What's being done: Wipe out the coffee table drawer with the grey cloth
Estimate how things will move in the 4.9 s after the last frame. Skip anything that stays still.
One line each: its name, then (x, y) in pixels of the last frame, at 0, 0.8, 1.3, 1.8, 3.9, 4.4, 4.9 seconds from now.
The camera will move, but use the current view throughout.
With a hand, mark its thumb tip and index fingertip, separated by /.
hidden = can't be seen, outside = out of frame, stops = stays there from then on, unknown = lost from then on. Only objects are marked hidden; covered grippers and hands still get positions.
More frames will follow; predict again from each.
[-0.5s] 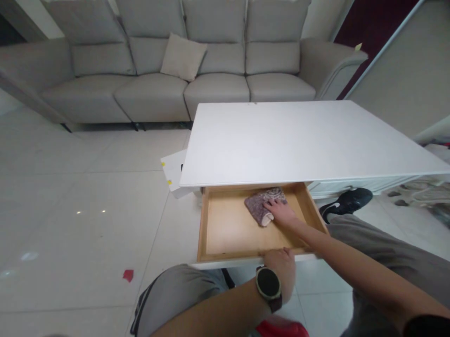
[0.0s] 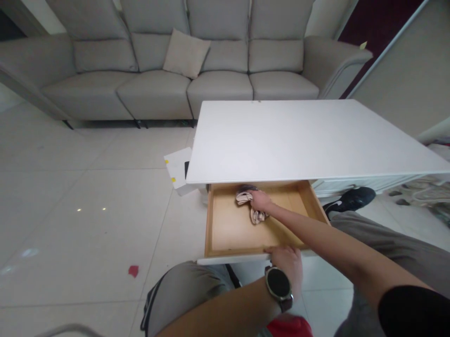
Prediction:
grey patterned cloth: (251, 202) (263, 199) (272, 200) (225, 201) (229, 230) (230, 242) (234, 241)
right hand: (251, 201)/(244, 194) (272, 202)/(257, 199) (267, 199)/(262, 193) (221, 213)/(219, 215) (230, 239)/(221, 243) (230, 244)/(221, 247) (227, 241)/(219, 243)

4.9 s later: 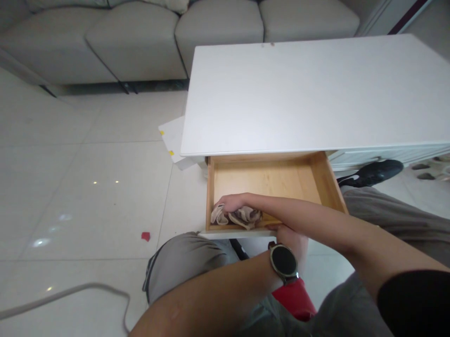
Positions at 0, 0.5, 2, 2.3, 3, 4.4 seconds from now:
grey patterned cloth: (236, 215) (237, 195) (213, 177) (216, 210) (230, 206) (229, 183)
right hand: (229, 215)/(221, 216) (235, 185)/(227, 180) (221, 183)/(205, 174) (223, 209)/(204, 208) (232, 213)/(219, 209) (234, 194)/(226, 195)

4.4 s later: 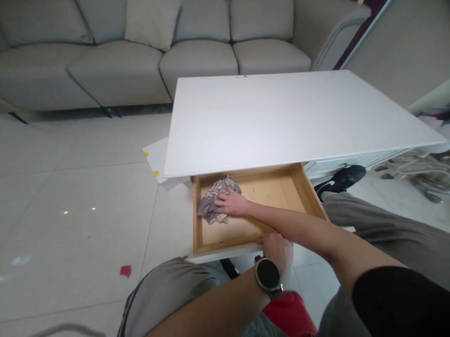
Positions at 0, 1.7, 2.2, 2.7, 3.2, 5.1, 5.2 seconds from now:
grey patterned cloth: (217, 200) (234, 187) (280, 187) (286, 211) (285, 208) hidden (307, 219)
left hand: (281, 244)/(280, 246) (284, 240)/(286, 239) (283, 241)/(285, 237) (285, 241)/(286, 236) (286, 240)/(287, 238) stops
right hand: (222, 211)/(215, 212) (237, 193)/(231, 194) (279, 194)/(274, 184) (291, 225)/(279, 207) (288, 220)/(277, 204) unknown

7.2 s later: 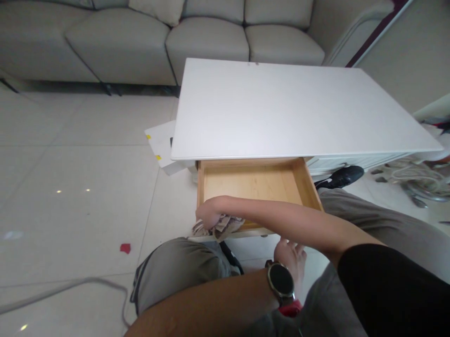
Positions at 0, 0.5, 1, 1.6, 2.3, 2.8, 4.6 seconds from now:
grey patterned cloth: (219, 226) (251, 224) (263, 199) (273, 178) (237, 180) (225, 182) (219, 191)
right hand: (211, 228)/(209, 227) (246, 228)/(242, 224) unknown

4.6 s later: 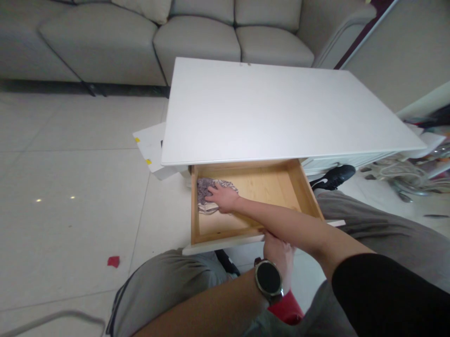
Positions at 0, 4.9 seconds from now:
grey patterned cloth: (214, 196) (275, 179)
right hand: (218, 205)/(206, 199) (272, 187)/(270, 173)

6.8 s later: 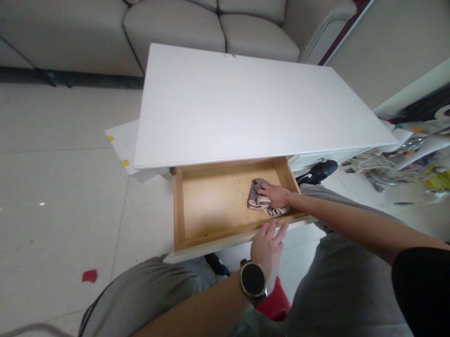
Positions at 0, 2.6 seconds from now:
grey patterned cloth: (265, 197) (250, 190)
right hand: (270, 206)/(257, 195) (253, 201)/(244, 186)

